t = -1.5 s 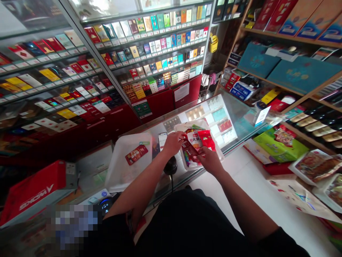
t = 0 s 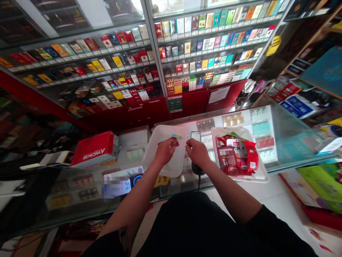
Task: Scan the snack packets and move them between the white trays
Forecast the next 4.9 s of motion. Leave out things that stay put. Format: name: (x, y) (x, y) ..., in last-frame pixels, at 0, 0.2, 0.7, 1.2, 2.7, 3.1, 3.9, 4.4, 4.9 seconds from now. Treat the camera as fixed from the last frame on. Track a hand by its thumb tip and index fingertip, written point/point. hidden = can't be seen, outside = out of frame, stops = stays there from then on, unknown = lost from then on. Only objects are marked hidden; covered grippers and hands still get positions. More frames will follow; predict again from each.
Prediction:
long red snack packet: (173, 142) (171, 143) (167, 143) (167, 143) (176, 139) (191, 140) (203, 145) (205, 145) (223, 136)
left hand: (175, 146)/(176, 144) (168, 147)/(168, 144) (164, 152)/(164, 143) (163, 148)/(165, 145) (165, 142)/(165, 135) (180, 141)/(180, 134) (192, 145)/(192, 138) (195, 143)/(196, 137) (214, 137)/(215, 138)
right hand: (188, 146)/(187, 145) (180, 146)/(180, 146) (172, 150)/(170, 144) (171, 146)/(169, 140) (188, 134)/(184, 128) (205, 136)/(201, 130) (219, 142)/(214, 137) (224, 143)/(220, 139) (245, 136)/(242, 135)

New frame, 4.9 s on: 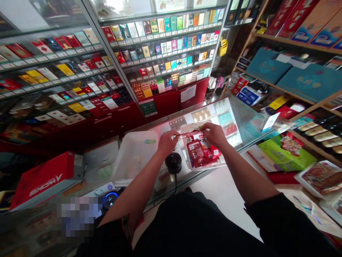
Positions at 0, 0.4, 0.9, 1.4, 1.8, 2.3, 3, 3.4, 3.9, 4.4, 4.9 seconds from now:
long red snack packet: (190, 133) (200, 130) stops
small green snack packet: (150, 141) (150, 141) (150, 141) (150, 141) (150, 141) (146, 143) (148, 144) (145, 143) (147, 143) (159, 141) (166, 141)
left hand: (178, 136)/(179, 137) (189, 132)/(191, 133) (191, 133)/(192, 134) (162, 142)/(164, 142) (144, 146)/(146, 147) (140, 148)/(142, 143) (142, 148)/(145, 142) (136, 147)/(138, 142) (138, 147)/(139, 144) (149, 144)/(150, 143) (157, 144)/(158, 143)
right hand: (203, 130)/(201, 130) (213, 128)/(210, 128) (214, 130)/(210, 129) (188, 131)/(185, 131) (161, 137)/(159, 137) (145, 147)/(147, 143) (145, 147)/(148, 142) (147, 144)/(146, 141) (152, 143)/(149, 142) (163, 139)/(161, 138) (171, 140)/(169, 138)

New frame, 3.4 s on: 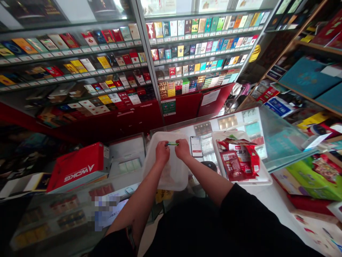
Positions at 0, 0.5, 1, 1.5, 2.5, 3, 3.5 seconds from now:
small green snack packet: (173, 143) (179, 146) (194, 145) (202, 146) (206, 148) (204, 150) (206, 153)
left hand: (167, 148)/(169, 143) (174, 148)/(174, 145) (187, 147)/(188, 146) (195, 148)/(195, 147) (199, 148)/(198, 147) (197, 151)/(195, 148) (198, 152)/(196, 150)
right hand: (178, 146)/(176, 142) (187, 146)/(183, 144) (201, 144)/(198, 142) (210, 147)/(207, 144) (215, 148)/(211, 146) (212, 150)/(210, 146) (212, 151)/(210, 148)

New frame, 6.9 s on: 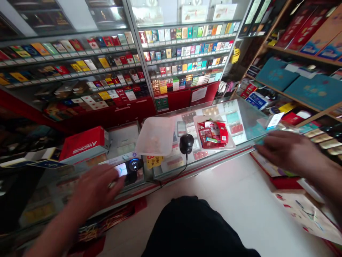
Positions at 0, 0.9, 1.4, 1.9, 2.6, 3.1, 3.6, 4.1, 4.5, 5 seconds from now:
dark red snack pouch: (205, 136) (205, 136) (205, 136) (205, 136) (212, 122) (195, 116) (187, 117) (184, 115) (184, 118) (186, 121)
left hand: (124, 180)/(121, 182) (179, 154)/(178, 150) (188, 149)/(185, 155) (198, 133)/(199, 134) (201, 130)/(200, 134) (192, 122)/(190, 125) (186, 122)/(184, 123) (180, 118)/(178, 115) (180, 121)/(178, 115) (180, 124)/(181, 118)
right hand: (246, 146)/(258, 156) (217, 153)/(215, 150) (210, 147)/(209, 149) (208, 129)/(211, 125) (220, 119)/(219, 120) (201, 121)/(202, 122) (199, 116)/(199, 116) (194, 121)/(192, 117) (193, 125)/(191, 118) (193, 129)/(190, 124)

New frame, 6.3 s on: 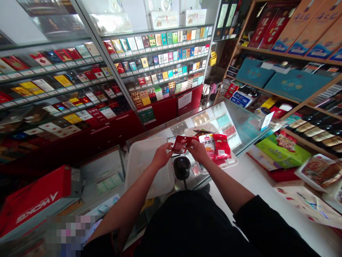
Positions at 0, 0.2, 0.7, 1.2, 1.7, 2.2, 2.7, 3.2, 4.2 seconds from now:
dark red snack pouch: (181, 144) (179, 142) (157, 153) (146, 166) (148, 164) stops
bright red snack bag: (222, 146) (222, 146) (222, 146) (222, 146) (222, 146) (227, 141) (225, 145) (220, 144) (189, 135)
left hand: (174, 152)/(174, 144) (170, 149)/(171, 143) (151, 163)/(149, 155) (136, 171)/(134, 167) (159, 162)/(158, 157) (193, 152)/(193, 147) (221, 153)/(217, 151) (221, 146)/(216, 147) (184, 141)/(179, 137)
right hand: (188, 148)/(185, 143) (187, 146)/(185, 144) (167, 153)/(163, 149) (150, 164)/(151, 161) (170, 153)/(168, 148) (212, 147)/(212, 141) (227, 149)/(230, 144) (225, 146)/(225, 142) (201, 145)/(201, 141)

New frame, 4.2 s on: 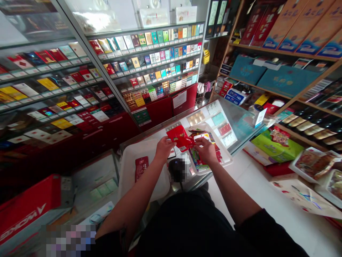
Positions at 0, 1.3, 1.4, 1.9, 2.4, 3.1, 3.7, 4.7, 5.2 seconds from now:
bright red snack bag: (180, 138) (170, 146) (170, 147) (168, 146) (168, 145) (165, 144) (165, 147) stops
left hand: (177, 143)/(173, 138) (169, 150)/(165, 146) (169, 151)/(165, 147) (167, 151)/(163, 148) (167, 151)/(162, 150) (163, 151)/(160, 150) (165, 153)/(162, 152) (160, 151)/(159, 154) (158, 152)/(155, 148)
right hand: (195, 146)/(195, 141) (187, 149)/(185, 146) (186, 149)/(184, 146) (184, 148)/(183, 145) (184, 146)/(183, 143) (179, 150)/(177, 142) (181, 148)/(178, 143) stops

